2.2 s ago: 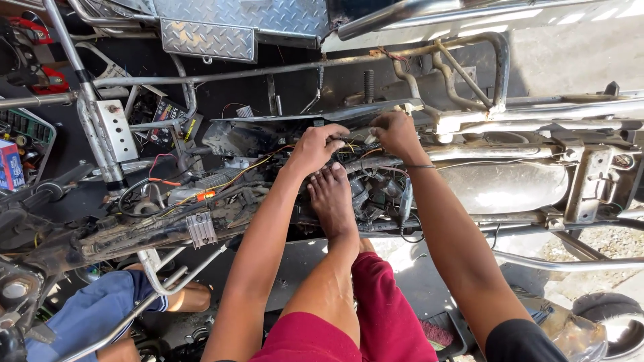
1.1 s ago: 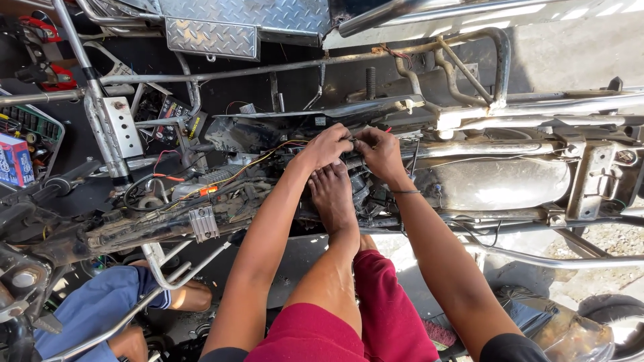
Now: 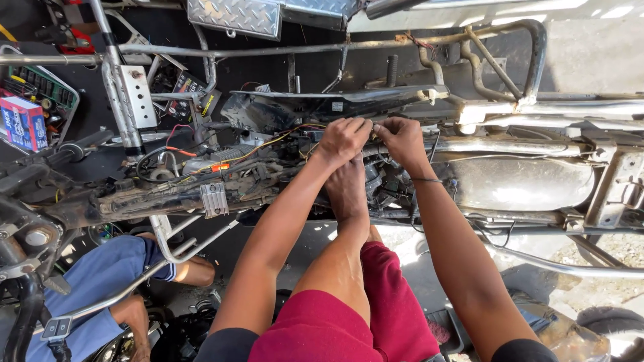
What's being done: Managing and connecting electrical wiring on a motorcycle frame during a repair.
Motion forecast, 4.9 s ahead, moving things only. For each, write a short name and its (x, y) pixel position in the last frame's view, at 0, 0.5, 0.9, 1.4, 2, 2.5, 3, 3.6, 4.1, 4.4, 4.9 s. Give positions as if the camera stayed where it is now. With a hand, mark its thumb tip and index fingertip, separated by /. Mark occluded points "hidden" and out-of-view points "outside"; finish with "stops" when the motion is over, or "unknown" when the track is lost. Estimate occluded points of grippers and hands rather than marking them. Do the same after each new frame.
left hand: (371, 129)/(368, 130) (348, 95)/(346, 95) (369, 128)/(368, 131) (368, 128)/(368, 122) (363, 124)/(358, 124) (368, 125)/(363, 125) (369, 120)/(364, 119) (368, 121)/(370, 115) (367, 117)/(370, 118) (342, 108)/(348, 99) (268, 252)/(273, 267)

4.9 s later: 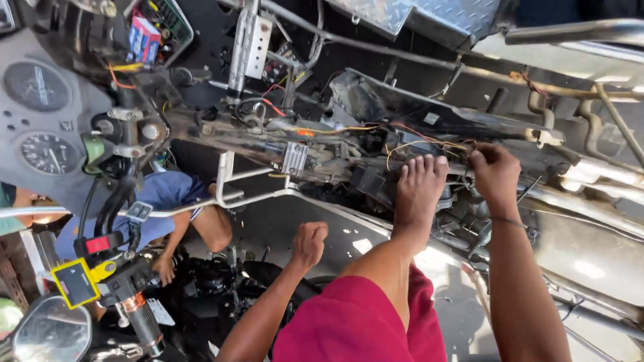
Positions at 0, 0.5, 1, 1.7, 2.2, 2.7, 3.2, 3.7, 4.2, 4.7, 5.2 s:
left hand: (319, 230)/(319, 245) (432, 170)/(429, 164) (437, 168)/(430, 168) (437, 163)/(430, 170) (438, 161)/(428, 169) (438, 159)/(428, 166) (439, 162)/(430, 165) (430, 163)/(428, 160) (427, 180)/(430, 160) (231, 88)/(236, 88) (234, 105)/(252, 107)
right hand: (474, 152)/(475, 147) (471, 149)/(472, 145) (470, 149)/(473, 143) (469, 146)/(472, 140) (470, 143)/(473, 137) (475, 148)/(483, 140) (428, 174)/(433, 173) (453, 173)/(457, 169) (448, 181)/(450, 174) (449, 183)/(451, 176) (442, 181)/(445, 176)

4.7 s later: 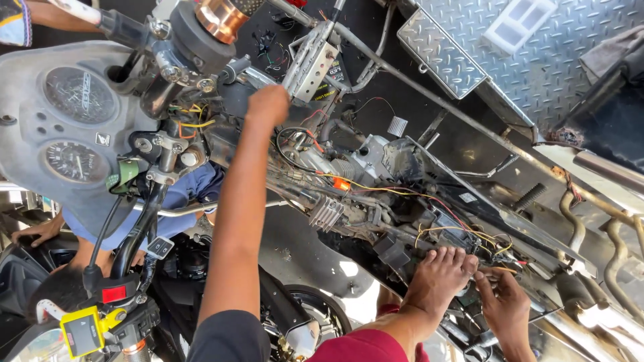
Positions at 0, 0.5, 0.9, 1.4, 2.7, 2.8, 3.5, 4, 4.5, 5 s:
long thin black wire: hidden hidden hidden hidden (381, 202) (386, 202) (400, 206) stops
left hand: (281, 107)/(285, 107) (277, 123)/(294, 126) (291, 114)/(305, 120) (326, 137)/(325, 137) (306, 150)/(311, 152) (304, 153)/(308, 156) (297, 143)/(299, 149) (303, 155)/(301, 154) (307, 152)/(305, 156) (304, 153)/(315, 160)
right hand: (476, 281)/(480, 273) (471, 277)/(475, 271) (474, 283)/(477, 276) (473, 282)/(477, 275) (514, 337)/(511, 333) (524, 305)/(530, 311) (498, 273)/(491, 257) (498, 266)/(487, 254) (482, 272)/(476, 262) (478, 280)/(476, 268)

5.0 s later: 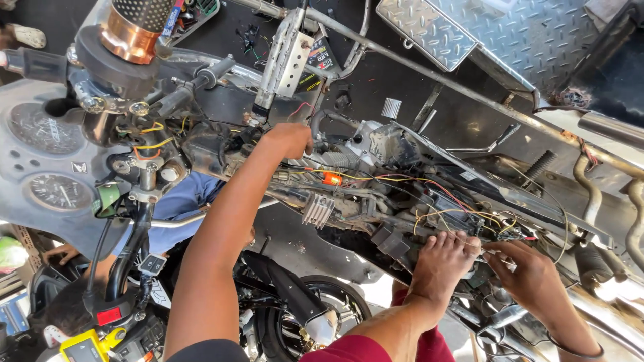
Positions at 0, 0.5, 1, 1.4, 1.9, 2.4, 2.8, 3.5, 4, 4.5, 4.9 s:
long thin black wire: (397, 190) (399, 192) (390, 192) (388, 192) (383, 205) (374, 198) (378, 181) (370, 182) (370, 173) (369, 180) (363, 176)
left hand: (295, 150)/(307, 157) (296, 158)/(305, 166) (314, 169)/(312, 165) (311, 161)/(311, 164) (317, 168)/(312, 168) (309, 168)/(306, 168) (311, 156)/(308, 158) (305, 159)/(313, 166) (308, 155)/(310, 154) (305, 162)/(309, 164) (311, 154)/(315, 157)
right hand: (487, 262)/(484, 250) (486, 252)/(483, 242) (469, 254)/(473, 230) (456, 269)/(462, 245) (436, 273)/(448, 244) (402, 239)/(403, 214) (417, 206)/(414, 188) (408, 187)/(398, 179) (411, 180)/(401, 173) (407, 178)/(399, 175) (403, 190)/(394, 183)

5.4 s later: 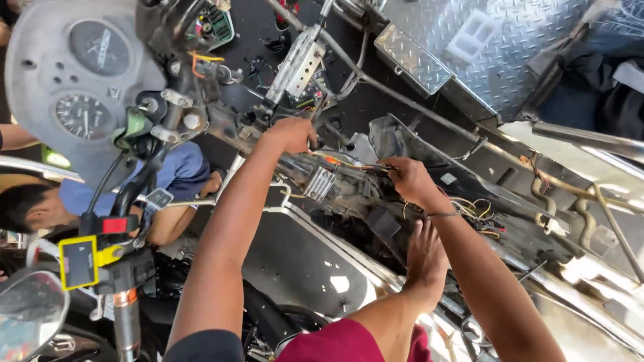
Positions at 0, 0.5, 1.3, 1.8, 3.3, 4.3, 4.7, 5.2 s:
long thin black wire: (354, 164) (351, 154) (346, 158) (341, 158) (334, 158) (327, 139) (333, 151) (328, 151)
left hand: (305, 148)/(315, 150) (306, 147)/(317, 151) (312, 139)/(318, 140) (296, 101)/(304, 105) (279, 125)/(275, 124) (275, 115)/(277, 115) (285, 133)/(297, 132) (284, 114)/(288, 113)
right hand: (393, 171)/(380, 161) (394, 156)/(380, 156) (396, 155)/(377, 158) (394, 153)/(376, 157) (389, 157)/(373, 156) (378, 140)/(373, 137) (385, 139)/(377, 137) (384, 146)/(379, 144)

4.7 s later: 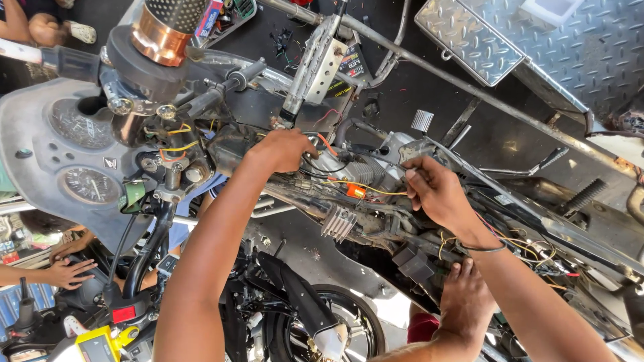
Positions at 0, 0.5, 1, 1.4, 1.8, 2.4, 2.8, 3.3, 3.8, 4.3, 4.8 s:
long thin black wire: (352, 182) (347, 183) (344, 179) (346, 179) (344, 180) (382, 164) (406, 184) (429, 199) (450, 200) (449, 200) (452, 204)
left hand: (300, 159)/(314, 154) (297, 138)/(303, 135) (306, 132)/(309, 119) (300, 148)/(299, 147) (300, 157)/(299, 159) (295, 161)/(298, 156) (404, 225)/(398, 231) (449, 191)/(439, 200) (446, 192)/(439, 198) (439, 196)/(446, 193) (445, 201)/(455, 199)
right hand: (414, 175)/(404, 169) (413, 181)/(407, 176) (378, 179)/(380, 176) (386, 172)/(391, 169) (399, 185)/(396, 175) (468, 205)/(463, 187) (485, 223)/(482, 207) (461, 258)/(456, 251) (475, 214)/(471, 200) (458, 215)/(460, 207) (468, 257)/(478, 242)

